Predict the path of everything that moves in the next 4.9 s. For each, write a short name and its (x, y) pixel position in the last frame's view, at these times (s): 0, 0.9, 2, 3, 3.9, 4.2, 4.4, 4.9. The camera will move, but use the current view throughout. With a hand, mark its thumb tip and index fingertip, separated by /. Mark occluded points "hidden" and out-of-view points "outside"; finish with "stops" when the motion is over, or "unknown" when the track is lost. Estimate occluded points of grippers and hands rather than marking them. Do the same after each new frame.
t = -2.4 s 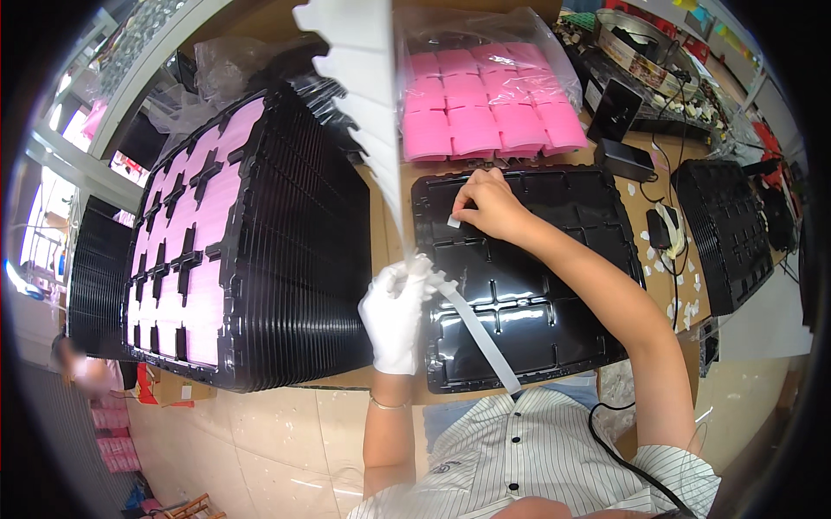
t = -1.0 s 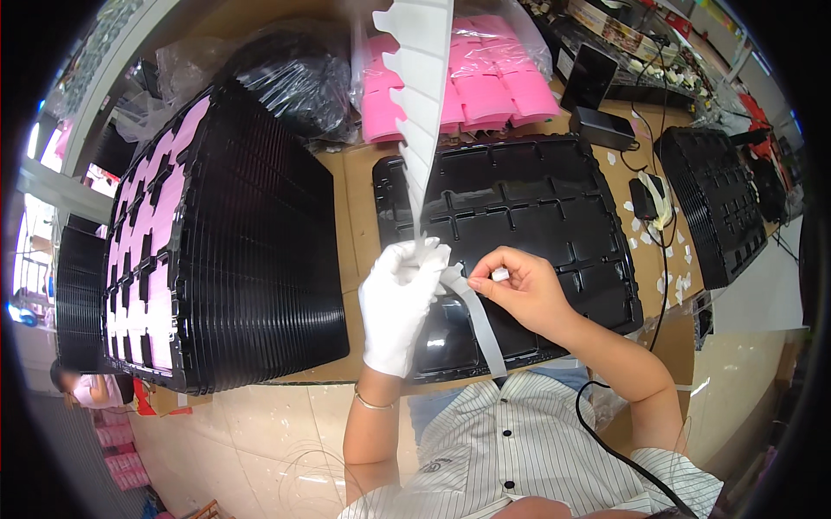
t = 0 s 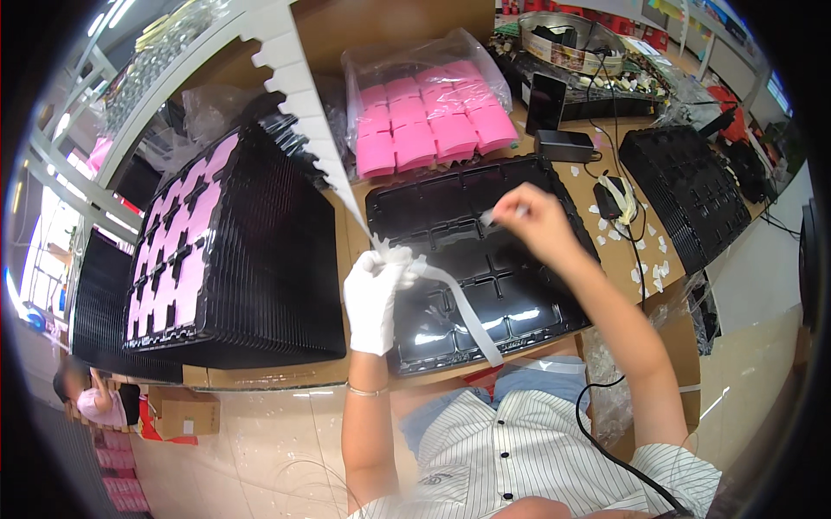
long white notched sticker strip: (338, 175) (479, 111) (480, 110) (356, 249) (292, 267) (329, 253) (325, 256) (308, 270)
left hand: (405, 252)/(402, 253) (507, 202)/(508, 186) (516, 174)/(507, 175) (441, 419)/(428, 397) (388, 345)/(377, 340) (393, 348)/(383, 345) (399, 348)/(390, 347) (400, 346)/(391, 343)
right hand: (496, 214)/(498, 212) (507, 248)/(522, 239) (522, 188)/(553, 172) (446, 384)/(441, 374) (443, 360)/(445, 355) (437, 326)/(445, 318) (440, 328)/(446, 320) (458, 324)/(462, 319)

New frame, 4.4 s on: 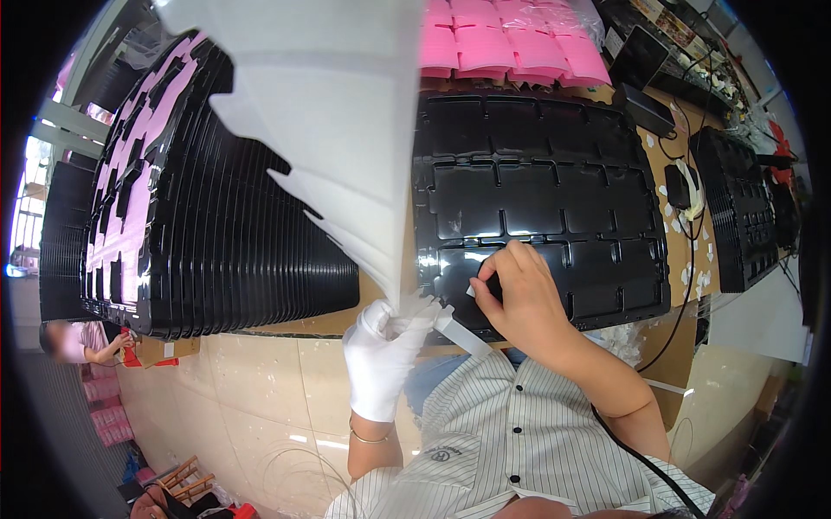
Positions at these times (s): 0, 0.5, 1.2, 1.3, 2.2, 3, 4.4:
long white notched sticker strip: (357, 182) (328, 205) (494, 250) (514, 220) (510, 218) (625, 96) (522, 33)
pink foam sheet: (504, 34) (504, 34) (504, 34) (504, 34) (504, 34) (504, 34) (560, 79)
small white sticker: hidden hidden (561, 316) (568, 319) (622, 278) hidden hidden
left hand: (428, 307)/(414, 301) (432, 306)/(418, 298) (551, 288)/(542, 279) (553, 286)/(544, 277) (545, 286)/(532, 274) (526, 354)/(531, 340) (540, 147)/(529, 117)
right hand: (479, 284)/(488, 277) (514, 292)/(518, 285) (567, 316)/(576, 313) (575, 322)/(583, 321) (630, 281)/(636, 280) (638, 157)/(645, 136) (586, 104)/(601, 96)

